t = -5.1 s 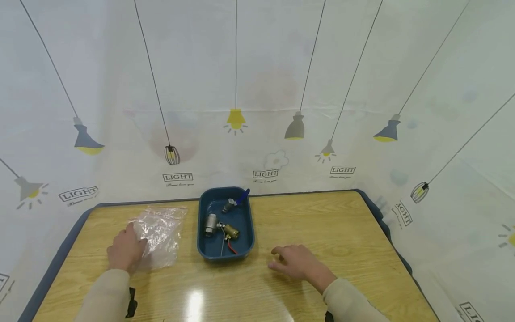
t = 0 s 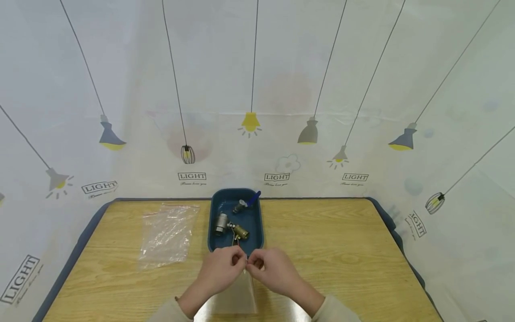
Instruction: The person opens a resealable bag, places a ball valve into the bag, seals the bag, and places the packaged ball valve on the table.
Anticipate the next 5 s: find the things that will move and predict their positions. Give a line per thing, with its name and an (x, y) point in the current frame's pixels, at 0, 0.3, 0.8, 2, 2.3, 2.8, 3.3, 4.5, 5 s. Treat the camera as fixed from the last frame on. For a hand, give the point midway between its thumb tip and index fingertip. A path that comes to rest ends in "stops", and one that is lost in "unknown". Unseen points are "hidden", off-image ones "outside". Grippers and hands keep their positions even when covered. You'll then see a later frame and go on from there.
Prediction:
right hand: (248, 261) (247, 262) (250, 261) (250, 265) (250, 264) (254, 265) (257, 267) (264, 270) (257, 267)

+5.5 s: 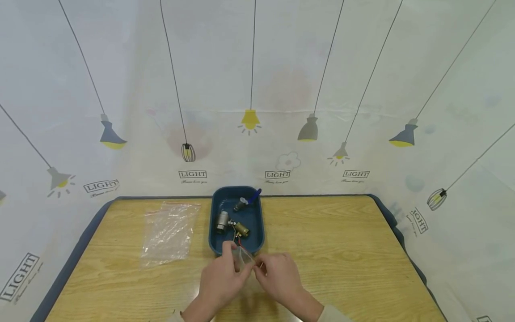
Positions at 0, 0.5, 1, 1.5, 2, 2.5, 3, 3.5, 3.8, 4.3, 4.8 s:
left hand: (246, 250) (242, 267) (231, 269) (235, 269) (236, 268) (236, 265) (236, 262) stops
right hand: (256, 262) (257, 263) (268, 267) (267, 266) (260, 265) (260, 247) (256, 224) (251, 216) (249, 212) (243, 203) (242, 202)

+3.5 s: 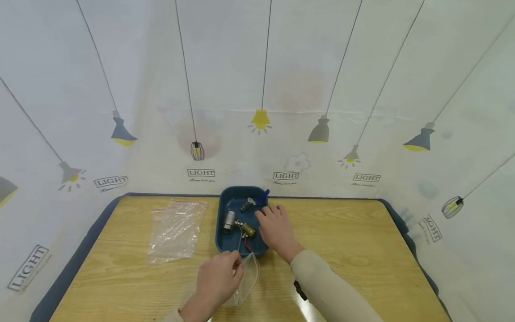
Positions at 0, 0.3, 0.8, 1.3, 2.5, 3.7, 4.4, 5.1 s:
clear resealable plastic bag: (245, 281) (246, 279) (247, 278) (248, 278) (246, 278) (257, 281) stops
silver ball valve with blue handle: (249, 203) (249, 203) (246, 203) (246, 204) (261, 227) (264, 260) stops
left hand: (242, 262) (242, 259) (243, 259) (243, 260) (243, 258) (254, 255) stops
right hand: (259, 217) (256, 213) (250, 203) (249, 202) (266, 221) (270, 253) (263, 258) (260, 261)

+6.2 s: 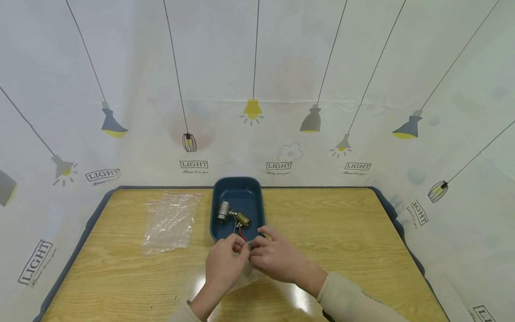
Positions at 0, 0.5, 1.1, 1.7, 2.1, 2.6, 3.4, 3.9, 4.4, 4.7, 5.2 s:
clear resealable plastic bag: (248, 273) (249, 272) (250, 263) (250, 263) (249, 262) (248, 262) (245, 264) (246, 267) (251, 264) (253, 267) (254, 268)
silver ball valve with blue handle: (250, 260) (250, 266) (252, 268) (250, 266) (249, 266) (247, 267) (246, 265) (247, 268) (246, 274) (249, 276) (250, 276)
left hand: (248, 242) (247, 243) (247, 240) (244, 238) (242, 238) (242, 238) (246, 228) (260, 235) (245, 239) (242, 248) (242, 246)
right hand: (255, 255) (254, 256) (259, 247) (260, 259) (257, 263) (256, 262) (259, 259) (258, 263) (268, 257) (273, 252) (273, 240)

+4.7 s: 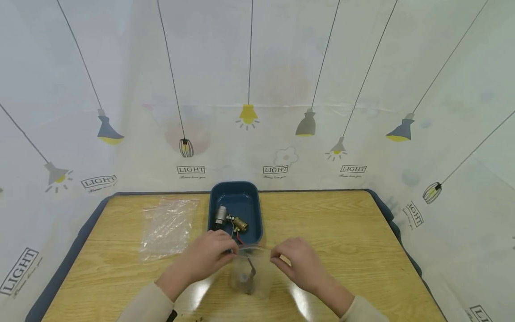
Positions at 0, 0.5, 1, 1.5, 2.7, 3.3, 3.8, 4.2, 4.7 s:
right hand: (271, 255) (271, 244) (273, 244) (254, 245) (250, 258) (248, 255) stops

